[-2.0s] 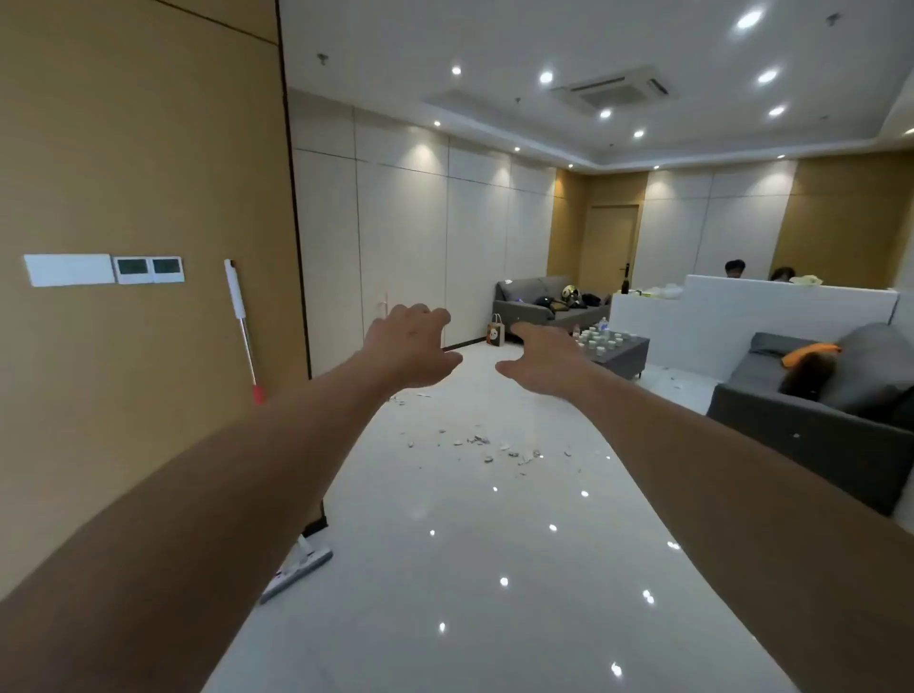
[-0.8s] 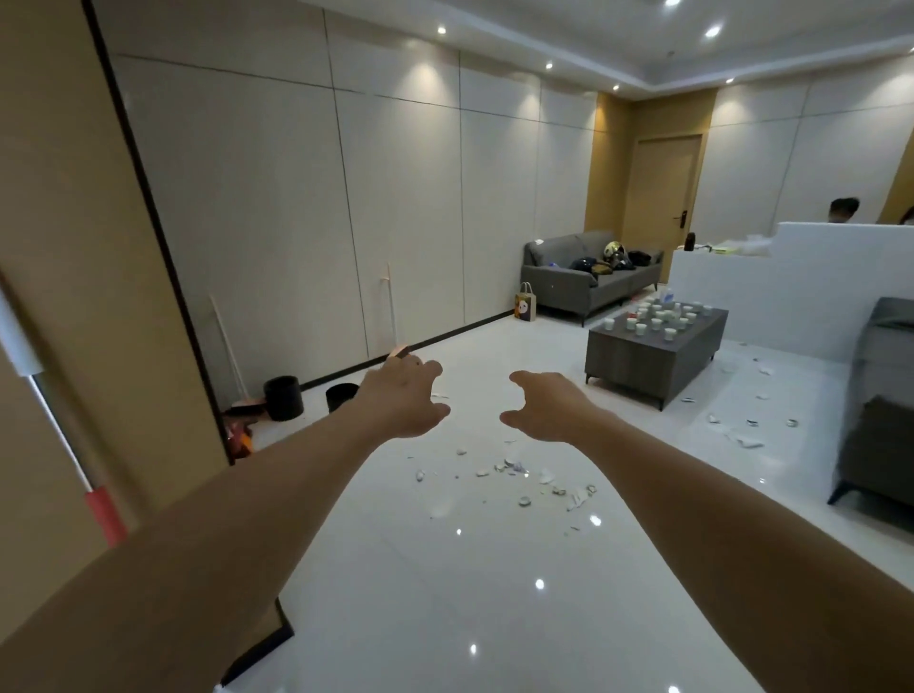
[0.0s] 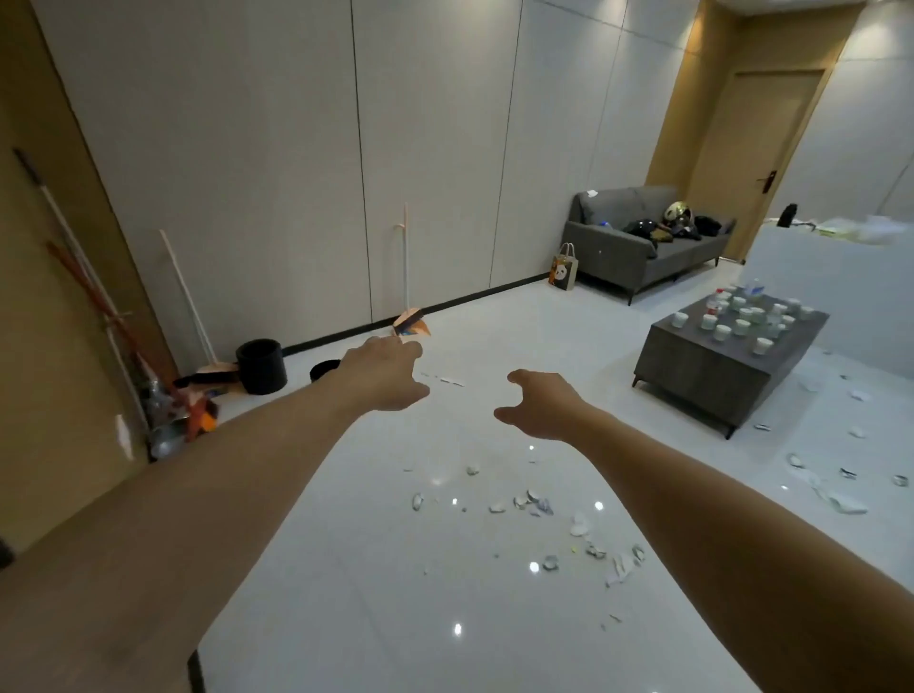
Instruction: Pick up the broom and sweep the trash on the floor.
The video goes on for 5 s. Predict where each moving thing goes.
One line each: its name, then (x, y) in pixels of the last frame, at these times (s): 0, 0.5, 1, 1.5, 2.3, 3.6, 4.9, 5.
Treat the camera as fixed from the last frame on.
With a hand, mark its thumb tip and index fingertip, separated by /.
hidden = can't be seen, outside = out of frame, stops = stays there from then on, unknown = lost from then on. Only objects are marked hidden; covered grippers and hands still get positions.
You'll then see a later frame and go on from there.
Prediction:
peach broom with white pole: (406, 272) (406, 272) (406, 272) (406, 272) (406, 272) (406, 265) (426, 279) (422, 274)
left hand: (428, 386)/(417, 352) (412, 293)/(408, 278) (395, 244)/(391, 239) (388, 209)/(385, 204) (388, 204)/(386, 200) (405, 231)/(407, 233) (412, 234)/(420, 234) (412, 234)/(421, 235)
right hand: (495, 408)/(512, 374) (454, 300)/(465, 285) (419, 248)/(422, 243) (402, 227)/(407, 225) (399, 208)/(405, 209) (406, 237)/(406, 236) (421, 247)/(421, 244) (417, 240)/(419, 240)

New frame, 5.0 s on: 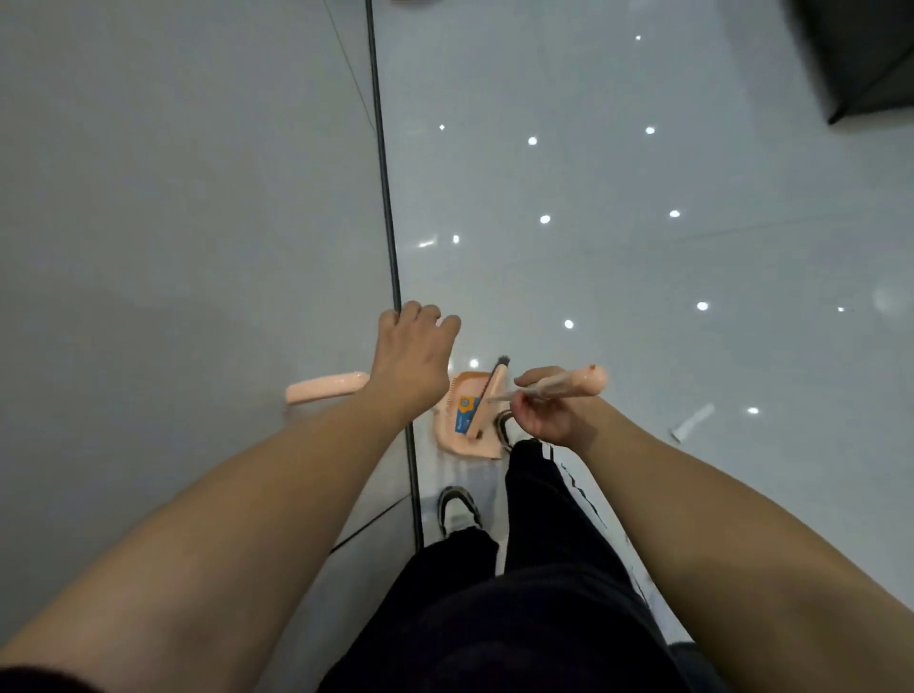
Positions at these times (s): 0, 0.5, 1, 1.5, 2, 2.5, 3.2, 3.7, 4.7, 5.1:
peach broom with white pole: (531, 390) (644, 457) (687, 507) (822, 526) (862, 544) (725, 579) (837, 554) (707, 642) (872, 513) (852, 379)
white paper strip: (693, 421) (693, 421) (693, 421) outside outside stops
small bunch of crumpled paper scraps: (672, 531) (672, 531) (672, 531) (672, 531) (672, 531) (672, 531) (860, 516) outside stops
left hand: (425, 366)/(447, 328) (600, 403)/(621, 372) (773, 466)/(773, 435) (891, 483)/(894, 448) outside outside outside outside outside outside
right hand: (513, 384)/(528, 378) (673, 478)/(660, 465) (777, 558)/(778, 550) (892, 579)/(893, 574) outside (844, 589)/(839, 587) outside (813, 660)/(825, 647) outside outside

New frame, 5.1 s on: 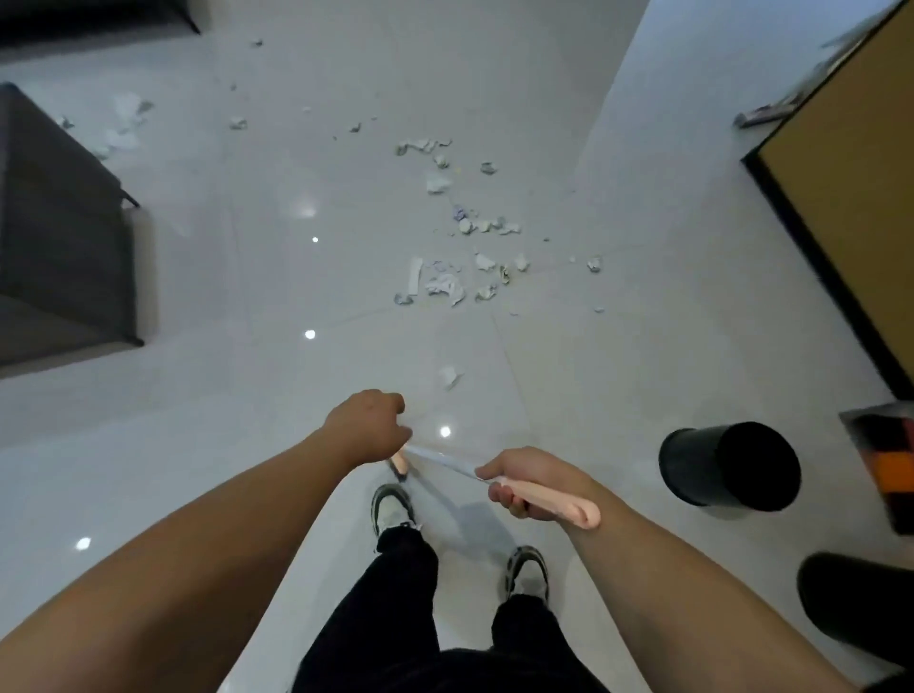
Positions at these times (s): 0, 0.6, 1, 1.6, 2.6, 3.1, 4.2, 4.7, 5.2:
peach broom with white pole: (464, 467) (356, 320) (341, 246) (284, 113) outside outside outside outside outside
left hand: (406, 424)/(399, 405) (287, 343)/(280, 335) (258, 257)/(251, 253) (242, 123)/(235, 127) outside outside outside outside outside
right hand: (483, 474)/(487, 483) (371, 338)/(380, 348) (350, 260)/(353, 263) (292, 122)/(299, 131) outside outside outside outside outside

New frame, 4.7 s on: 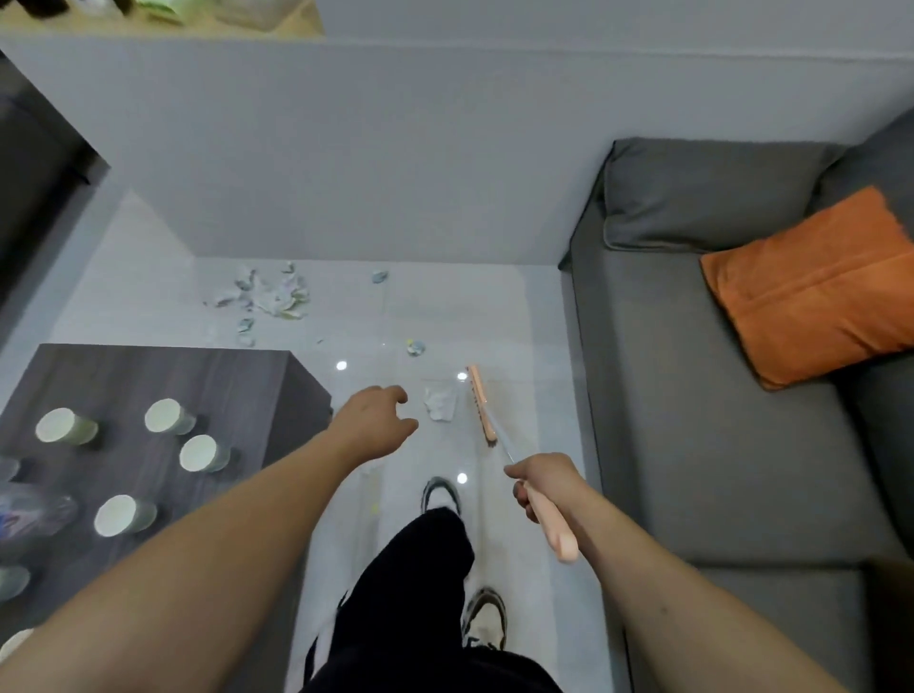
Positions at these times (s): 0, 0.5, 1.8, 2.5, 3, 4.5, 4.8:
peach broom with white pole: (507, 447) (445, 247) (334, 189) (284, 219) (355, 216) (148, 218) (192, 220)
clear and green wrapper: hidden (294, 358) (294, 358) (294, 349) (374, 335) hidden hidden
left hand: (413, 418)/(401, 395) (365, 234)/(352, 232) (309, 216)/(300, 238) (365, 225)/(368, 248) (395, 237)/(400, 260) (218, 239)/(218, 261) (236, 241)/(236, 261)
right hand: (509, 474)/(512, 481) (454, 253)/(459, 260) (361, 178)/(362, 178) (297, 209)/(298, 208) (364, 193)/(364, 197) (171, 208)/(176, 213) (214, 197)/(220, 202)

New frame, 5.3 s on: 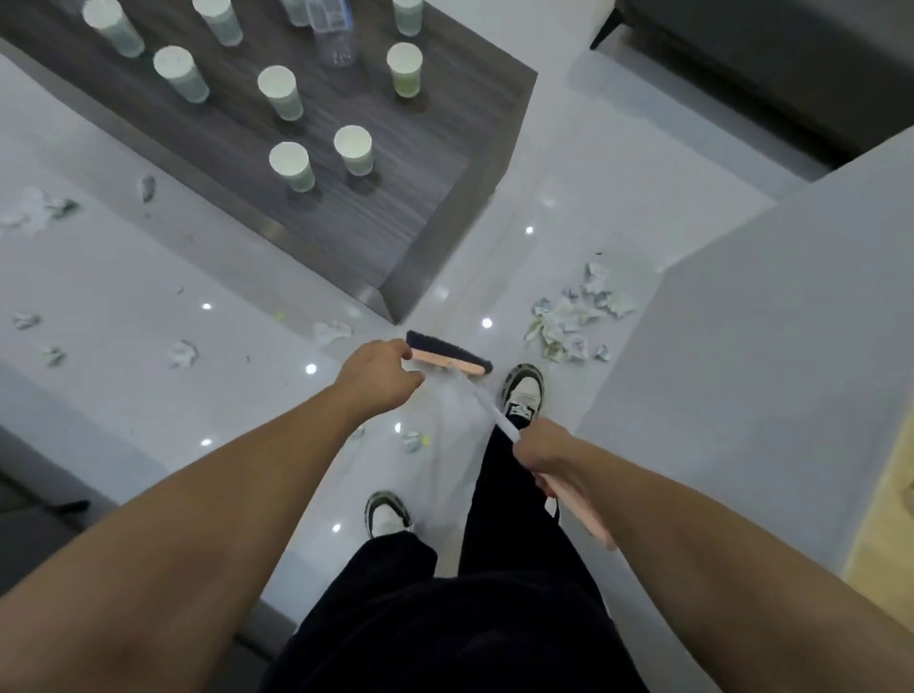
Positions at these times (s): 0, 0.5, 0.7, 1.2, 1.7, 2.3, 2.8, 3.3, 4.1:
peach broom with white pole: (497, 414) (534, 420) (613, 339) (707, 253) (629, 350) (457, 489) (615, 445) (563, 488) (334, 584)
pile of crumpled paper and tissues: (574, 321) (574, 321) (574, 321) (574, 321) (559, 330) (416, 453) (445, 493) (445, 493) (311, 555)
left hand: (422, 370)/(409, 354) (453, 364)/(441, 345) (507, 324)/(489, 304) (593, 273)/(575, 261) (549, 309)/(537, 295) (441, 402)/(441, 391) (452, 465)/(441, 437) (429, 516)/(420, 485) (245, 570)/(251, 531)
right hand: (527, 453)/(527, 463) (563, 459)/(560, 469) (634, 381)/(627, 385) (713, 286)/(706, 290) (657, 400)/(642, 403) (483, 562)/(472, 545) (602, 495)/(603, 494) (545, 559)/(541, 553) (355, 656)/(344, 658)

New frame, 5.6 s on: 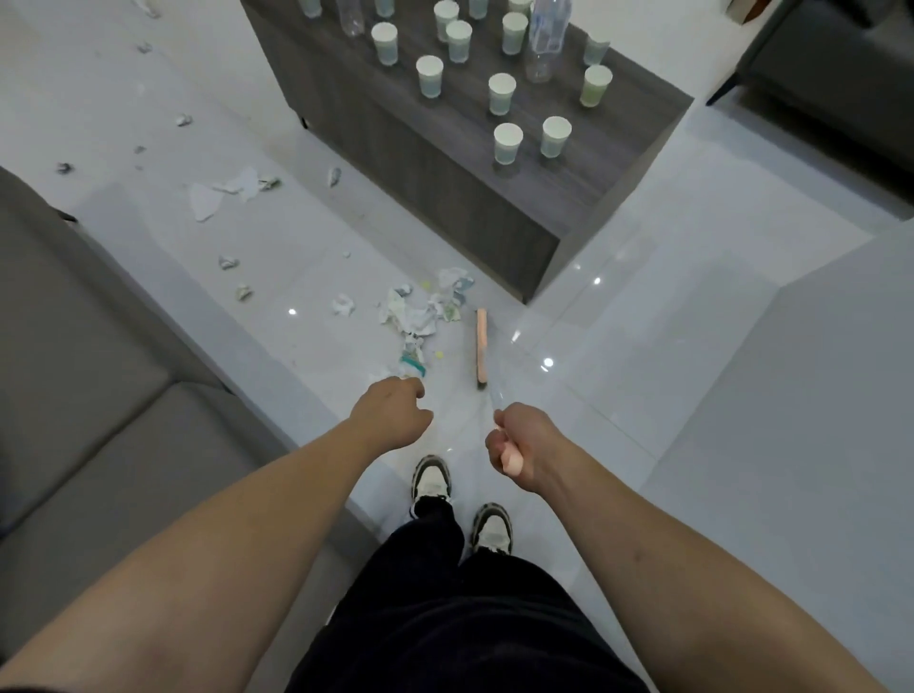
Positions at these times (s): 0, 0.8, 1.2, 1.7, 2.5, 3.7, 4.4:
peach broom with white pole: (497, 400) (375, 248) (316, 183) (317, 201) (472, 251) (301, 218) (123, 204)
pile of crumpled paper and tissues: (418, 310) (375, 280) stops
clear and green wrapper: (413, 361) (413, 361) (413, 361) (413, 361) (433, 282) (286, 294) (286, 294)
left hand: (426, 406)/(418, 386) (302, 300)/(298, 297) (295, 250)/(287, 252) (361, 271)/(341, 284) (434, 315)/(414, 325) (276, 247)/(261, 259) (110, 283)/(105, 295)
right hand: (505, 427)/(494, 414) (384, 263)/(375, 257) (342, 194)/(329, 195) (352, 197)/(353, 193) (490, 219)/(493, 218) (314, 189)/(314, 192) (150, 182)/(153, 188)

